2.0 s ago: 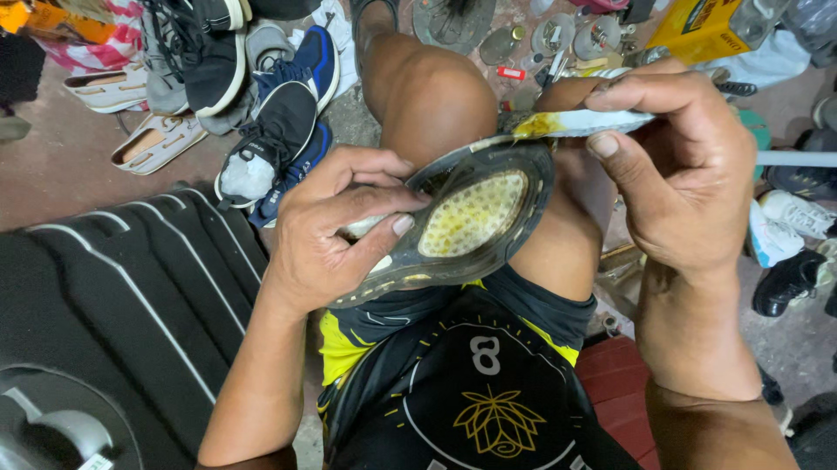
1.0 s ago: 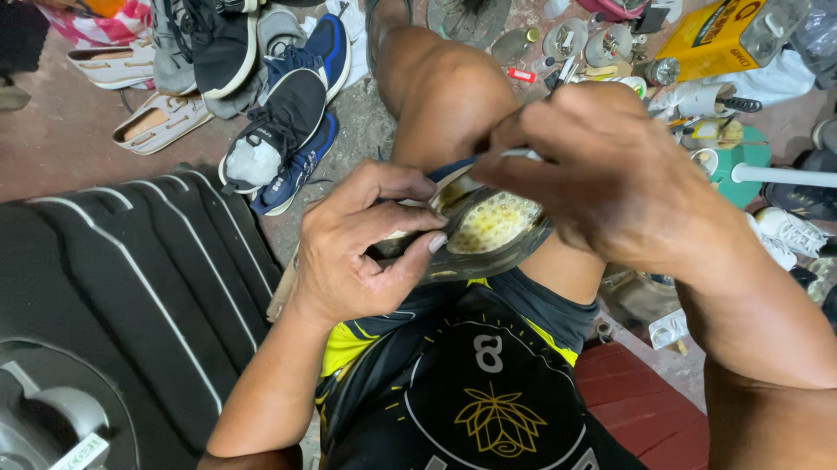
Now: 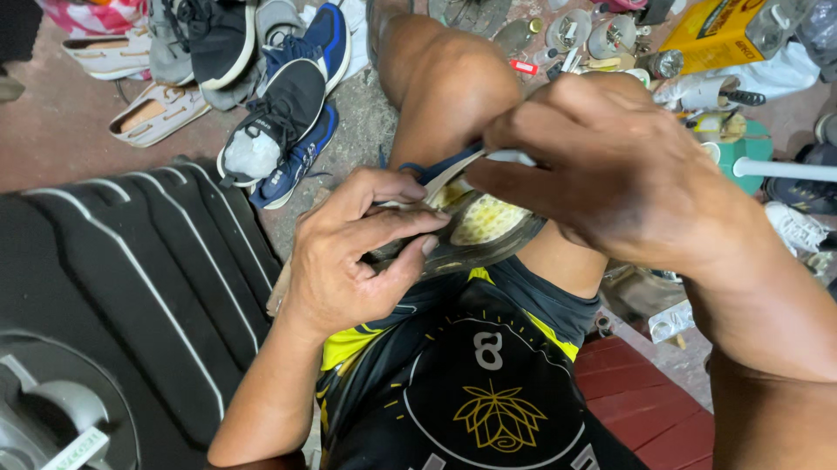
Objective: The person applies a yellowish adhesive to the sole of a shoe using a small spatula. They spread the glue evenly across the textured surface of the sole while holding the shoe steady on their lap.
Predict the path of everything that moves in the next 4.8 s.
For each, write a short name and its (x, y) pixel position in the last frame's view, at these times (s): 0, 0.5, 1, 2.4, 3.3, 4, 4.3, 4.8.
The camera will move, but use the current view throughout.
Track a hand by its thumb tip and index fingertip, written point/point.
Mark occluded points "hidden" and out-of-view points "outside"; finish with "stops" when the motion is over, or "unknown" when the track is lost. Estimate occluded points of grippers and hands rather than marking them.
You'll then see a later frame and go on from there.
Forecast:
navy sneaker with dark and yellowish sole: (445, 225) (449, 218) (464, 223) (426, 227) (445, 214) stops
small pale glue spatula: (490, 167) (721, 89) (575, 147) (453, 189) (599, 117) (609, 127) (551, 95) (544, 117)
left hand: (420, 243)/(438, 215) (383, 245)/(393, 221) (400, 240)/(404, 204) (412, 245)/(433, 231) (424, 246)/(440, 227) (432, 253)/(445, 235) (438, 253)/(448, 239) (435, 250)/(450, 231)
right hand: (556, 199)/(480, 166) (772, 118)/(773, 89) (594, 157)/(583, 131) (494, 200)/(468, 184) (616, 113)/(635, 86) (634, 104)/(651, 60) (566, 75)/(563, 45) (546, 110)/(557, 85)

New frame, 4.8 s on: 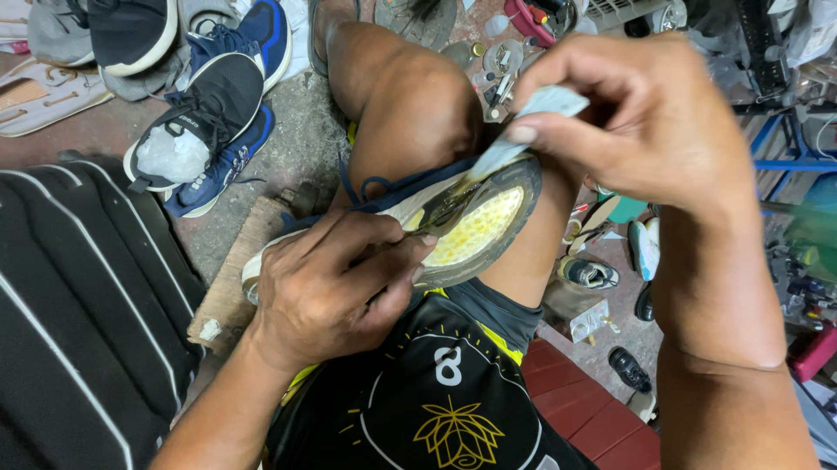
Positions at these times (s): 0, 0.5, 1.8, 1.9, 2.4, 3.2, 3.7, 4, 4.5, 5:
navy sneaker with dark and yellowish sole: (413, 228) (412, 222) (511, 234) (514, 239) (518, 248) (463, 225) (453, 224) (458, 226) (451, 224) (445, 228)
small pale glue spatula: (517, 137) (576, 106) (575, 164) (586, 159) (753, 150) (613, 242) (563, 242) (605, 227) (560, 241) (551, 240)
left hand: (406, 265)/(425, 246) (403, 267)/(419, 247) (509, 192)/(512, 168) (508, 197)/(512, 178) (499, 221)/(507, 206) (475, 264)/(492, 247) (484, 265)/(500, 243) (481, 268)/(499, 244) (475, 266)/(492, 246) (476, 266)/(492, 248)
right hand: (520, 130)/(529, 108) (585, 92)/(599, 77) (566, 173)/(574, 148) (593, 169)/(603, 149) (790, 168)/(788, 156) (612, 256)/(641, 218) (582, 264)/(594, 234) (639, 256)/(657, 221) (636, 321)/(596, 261) (606, 288)/(578, 248)

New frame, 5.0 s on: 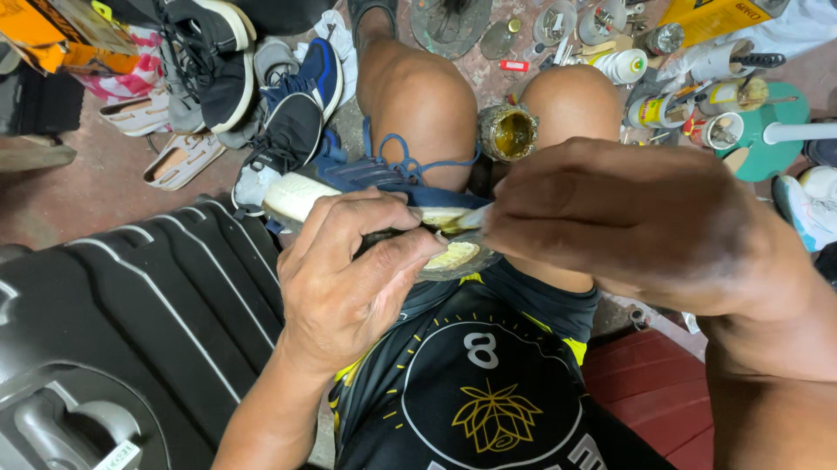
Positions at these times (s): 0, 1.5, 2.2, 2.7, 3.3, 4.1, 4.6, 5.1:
navy sneaker with dark and yellowish sole: (388, 219) (402, 223) (408, 220) (418, 217) (433, 216) (381, 219) stops
small pale glue spatula: (476, 218) (492, 191) (528, 181) (480, 191) (516, 163) (429, 205) (439, 198) (408, 193)
left hand: (434, 250)/(430, 232) (437, 218)/(431, 201) (441, 218)/(431, 201) (439, 213)/(436, 199) (436, 216)/(438, 198) (447, 223)/(387, 157) (372, 282)/(324, 194) (346, 271)/(325, 178)
right hand: (552, 259)/(494, 223) (538, 183)/(488, 188) (581, 163)/(523, 176) (570, 212)/(512, 176) (573, 188)/(555, 162) (516, 214)/(459, 199) (509, 187)/(465, 180) (470, 181)/(416, 183)

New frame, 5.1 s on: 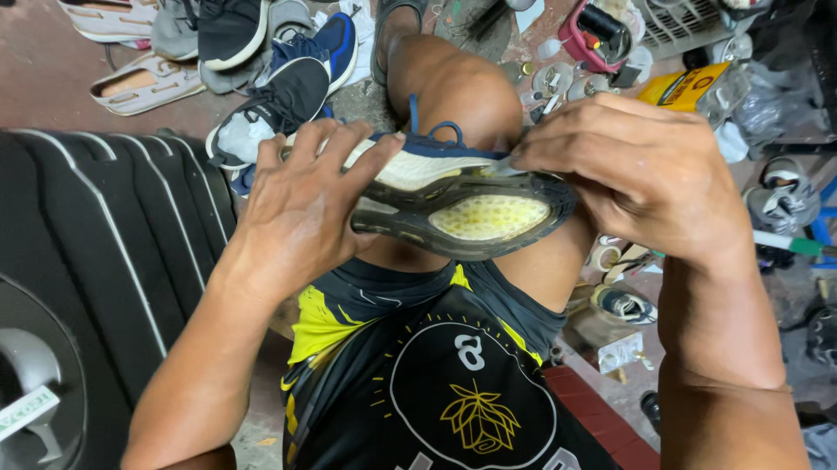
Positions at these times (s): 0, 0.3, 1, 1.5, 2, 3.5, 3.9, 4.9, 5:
navy sneaker with dark and yellowish sole: (425, 196) (426, 196) (446, 119) (453, 121) (452, 123) (445, 122) (449, 130) (460, 116) (462, 114)
small pale glue spatula: (506, 164) (475, 162) (691, 86) (566, 133) (548, 153) (487, 169) (554, 83) (599, 105) (633, 108)
left hand: (371, 239)/(394, 137) (379, 244)/(394, 134) (417, 221)/(361, 112) (455, 205)/(415, 160) (444, 204)/(418, 185) (393, 199)/(368, 155) (380, 201)/(351, 155) (441, 229)/(381, 130) (449, 227)/(395, 122)
right hand: (564, 169)/(528, 154) (535, 149)/(483, 144) (684, 100)/(706, 71) (579, 155)/(583, 127) (533, 185)/(542, 140) (440, 194)/(488, 153) (501, 126)/(560, 82) (570, 131)/(600, 102) (619, 137)/(631, 119)

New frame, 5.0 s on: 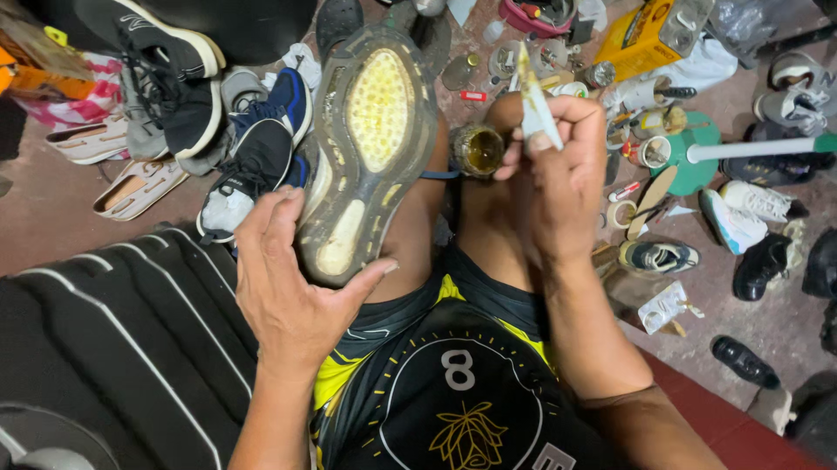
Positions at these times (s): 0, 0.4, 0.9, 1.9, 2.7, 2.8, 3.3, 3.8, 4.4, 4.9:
navy sneaker with dark and yellowish sole: (364, 159) (382, 144) (378, 142) (360, 165) (353, 178) (352, 178) (347, 180) (354, 180) (349, 175) (351, 173)
small pale glue spatula: (535, 101) (576, 142) (556, 155) (655, 65) (449, 132) (441, 138) (426, 149) (440, 135) (424, 143) (430, 124)
left hand: (391, 262)/(295, 189) (416, 217)/(372, 156) (430, 190)/(414, 148) (408, 208)/(412, 190) (417, 214)/(413, 199) (416, 214)/(412, 198) (411, 219)/(416, 201) (413, 221)/(417, 203) (406, 212)/(385, 194) (411, 204)/(377, 180)
right hand: (529, 132)/(539, 110) (588, 152)/(595, 130) (555, 178)/(569, 139) (723, 48)/(679, 54) (450, 137)/(455, 84) (437, 150)/(432, 95) (432, 157)/(419, 112) (447, 151)/(422, 109) (426, 154)/(413, 117) (438, 141)/(410, 101)

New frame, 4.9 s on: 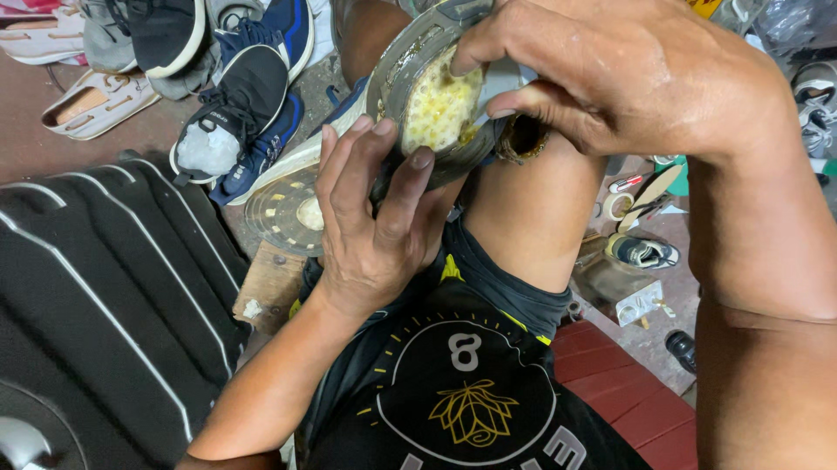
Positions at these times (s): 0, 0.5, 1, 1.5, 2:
navy sneaker with dark and yellowish sole: (386, 137) (386, 137) (390, 137) (391, 132) (409, 128)
small pale glue spatula: (494, 91) (475, 112) (504, 89) (479, 112) outside
left hand: (444, 180)/(423, 153) (448, 181)/(422, 148) (441, 189)/(419, 147) (451, 174)/(415, 139) (445, 190)/(360, 116)
right hand: (498, 113)/(477, 59) (473, 131)/(463, 85) (515, 106)/(497, 79) (467, 123)/(466, 82) outside/(804, 47)

